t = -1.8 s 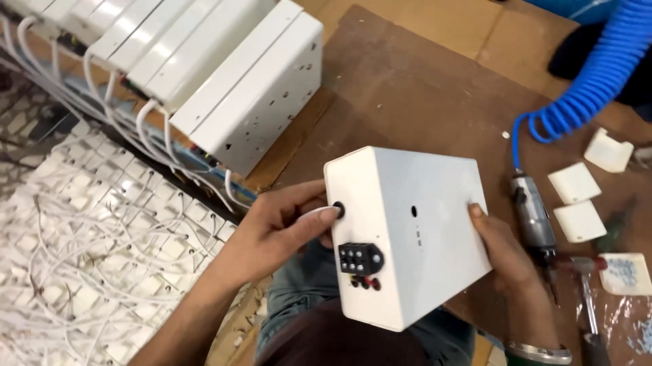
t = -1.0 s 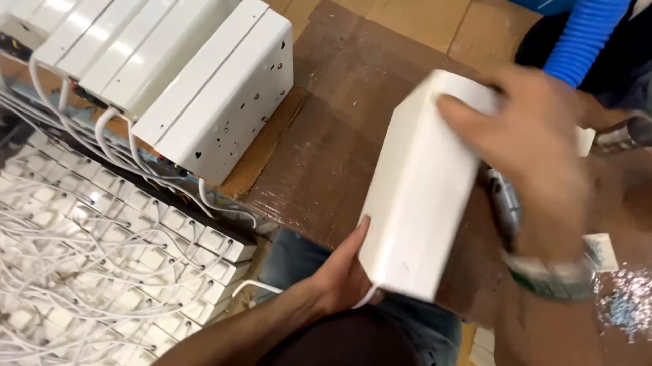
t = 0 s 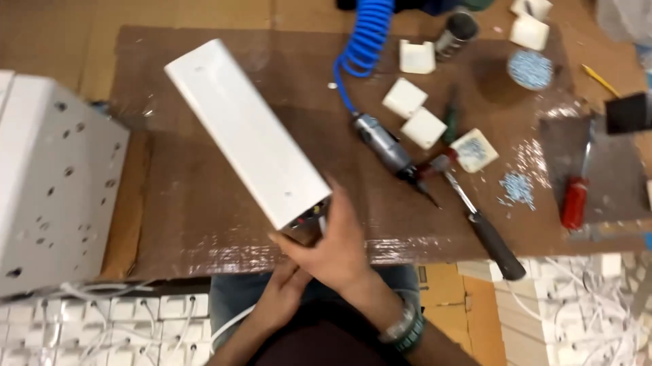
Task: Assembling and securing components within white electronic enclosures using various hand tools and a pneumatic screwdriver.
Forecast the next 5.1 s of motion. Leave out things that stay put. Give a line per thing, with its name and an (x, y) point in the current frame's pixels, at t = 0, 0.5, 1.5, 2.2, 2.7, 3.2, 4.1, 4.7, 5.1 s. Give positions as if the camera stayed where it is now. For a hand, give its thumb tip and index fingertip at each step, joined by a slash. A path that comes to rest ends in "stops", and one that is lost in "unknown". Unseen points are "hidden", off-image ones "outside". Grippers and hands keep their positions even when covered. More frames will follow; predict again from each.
white plastic terminal cover: (424, 128) (424, 128) (304, 265) (317, 271) (319, 284) (301, 274) (281, 258) (246, 246) (247, 245)
red-handled screwdriver: (578, 185) (578, 185) (578, 185) (578, 185) (578, 185) (578, 185) (490, 204) (332, 271) (329, 273)
left hand: (307, 266)/(316, 242) (336, 265)/(333, 233) (322, 258)/(333, 240) (305, 249)/(344, 253) (310, 261)/(340, 251) (337, 277)/(336, 261) (243, 248)/(260, 244) (175, 238)/(198, 236) (173, 238)/(196, 235)
right hand: (274, 236)/(319, 177) (349, 189)/(353, 145) (462, 185)/(468, 173) (488, 188)/(499, 179) (468, 195)/(478, 189) (344, 265)/(336, 265) (478, 226)/(468, 212) (341, 295)/(333, 258) (337, 298)/(332, 263)

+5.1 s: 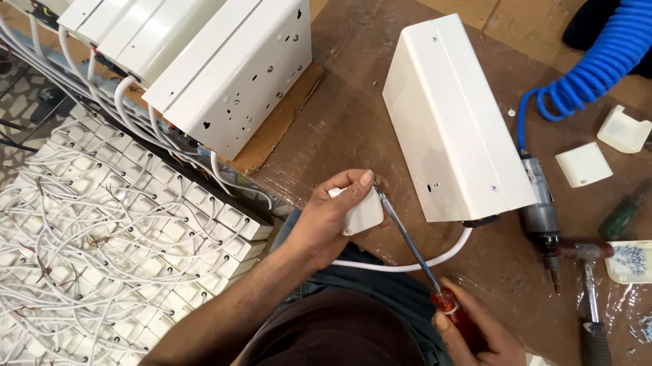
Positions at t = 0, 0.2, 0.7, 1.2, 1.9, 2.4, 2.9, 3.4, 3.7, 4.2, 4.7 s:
white plastic terminal cover: (361, 210) (353, 204) (364, 212) (375, 209) (382, 211) (394, 216) (460, 250) (503, 224) (499, 221) stops
red-handled screwdriver: (438, 290) (440, 291) (437, 296) (461, 310) (461, 307) (460, 311) (520, 359) (574, 343) (569, 337) (563, 336) (550, 337)
small silver screw: (377, 187) (379, 190) (385, 196) (392, 199) (396, 211) (406, 220) hidden hidden hidden hidden hidden
left hand: (364, 176)/(377, 186) (368, 181)/(377, 187) (375, 188)/(384, 193) (364, 188)/(388, 195) (384, 209)/(394, 194) (398, 223)/(399, 194) (465, 272)/(457, 226) (494, 233)/(485, 240) (490, 227)/(490, 233) (486, 230)/(488, 231) (475, 228)/(480, 233)
right hand: (439, 317)/(450, 283) (441, 318)/(450, 283) (451, 305)/(433, 298) (468, 333)/(470, 311) (460, 331)/(473, 303) (463, 334)/(466, 309) outside/(533, 361) outside/(586, 346) (572, 365)/(585, 341) (574, 363)/(576, 349) (574, 361)/(550, 355)

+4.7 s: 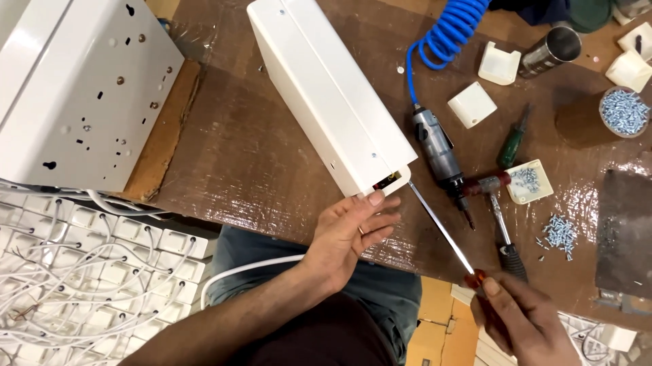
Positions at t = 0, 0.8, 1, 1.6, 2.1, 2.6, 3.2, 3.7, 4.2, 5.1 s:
white plastic terminal cover: (392, 184) (391, 182) (392, 181) (390, 182) (387, 183) (388, 187) (386, 188) (386, 188) (386, 188) (394, 197)
red-handled screwdriver: (472, 272) (466, 268) (479, 264) (470, 270) (470, 276) (484, 268) (471, 273) (476, 272) (467, 269) (483, 296)
left hand: (373, 197)/(385, 198) (376, 197)/(379, 210) (377, 197)/(381, 209) (378, 198)/(383, 206) (373, 197)/(384, 198) (378, 200)/(385, 200) (424, 218)/(431, 220) (422, 213)/(439, 205) (401, 203)/(411, 198) (392, 205)/(394, 203)
right hand: (493, 288)/(477, 288) (481, 283)/(473, 274) (472, 276)/(496, 261) (491, 281)/(476, 267) (483, 309)/(481, 272) (481, 287)/(497, 261) (494, 286)/(490, 272) (478, 292)/(490, 276) (458, 285)/(476, 266) (479, 318)/(487, 298)

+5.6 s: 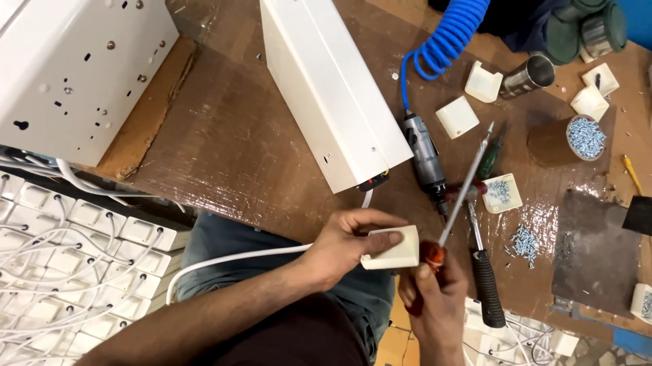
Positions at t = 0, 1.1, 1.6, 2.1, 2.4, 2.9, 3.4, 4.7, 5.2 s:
white plastic terminal cover: (391, 248) (380, 223) (368, 215) (374, 219) (381, 208) (380, 193) (391, 191) (373, 181) (373, 178)
red-handled screwdriver: (441, 244) (444, 252) (453, 328) (448, 328) (450, 300) (449, 282) (461, 277) (439, 271) (432, 271)
small silver screw: (492, 126) (484, 130) (405, 208) (392, 226) hidden hidden hidden hidden hidden
left hand: (397, 241)/(409, 229) (364, 221)/(383, 212) (364, 207)/(384, 207) (366, 207)/(392, 207) (376, 207)/(385, 210) (361, 189)/(379, 191) (372, 198)/(386, 191) (363, 184)/(379, 181) (367, 190)/(380, 183)
right hand: (425, 268)/(420, 250) (426, 274)/(435, 249) (462, 320)/(451, 331) (454, 326)/(448, 331) (451, 323)/(462, 303) (452, 305)/(462, 282) (470, 301)/(474, 287) (450, 288)/(448, 285) (445, 294)/(446, 293)

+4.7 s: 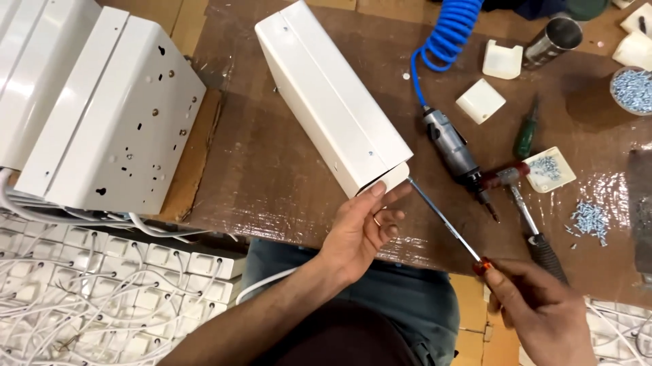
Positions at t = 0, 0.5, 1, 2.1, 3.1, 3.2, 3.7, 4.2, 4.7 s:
red-handled screwdriver: (479, 261) (471, 262) (474, 266) (473, 272) (604, 250) (599, 247) (488, 264) (421, 278) (409, 286)
left hand: (376, 185)/(394, 180) (380, 190)/(395, 181) (373, 192)/(388, 187) (377, 196)/(392, 198) (367, 227)/(382, 224) (369, 227)/(384, 226) (414, 259)/(426, 246) (354, 224)/(366, 221) (326, 204)/(341, 200)
right hand: (493, 278)/(492, 275) (489, 285)/(491, 284) (477, 286)/(487, 266) (493, 273)/(472, 278) (578, 250)/(594, 250) (576, 248)/(592, 250) (448, 269)/(445, 267) (398, 271)/(399, 267) (390, 297)/(403, 298)

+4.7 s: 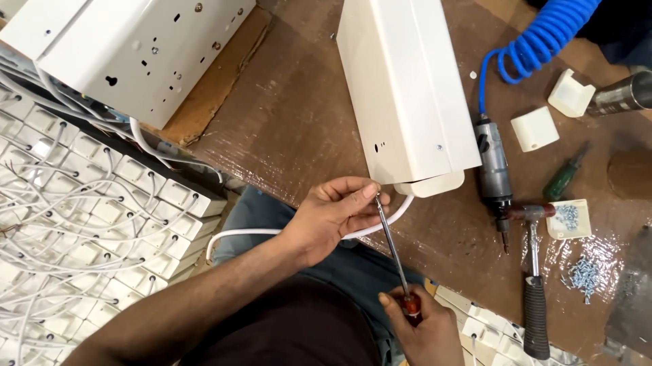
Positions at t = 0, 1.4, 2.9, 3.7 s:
red-handled screwdriver: (406, 292) (411, 288) (439, 292) (438, 289)
left hand: (366, 188)/(379, 188) (368, 187)/(378, 187) (436, 191)/(435, 193) (430, 188)/(431, 184)
right hand: (384, 297)/(396, 301) (389, 290)/(411, 296) (432, 310)/(450, 290) (448, 306)/(445, 296)

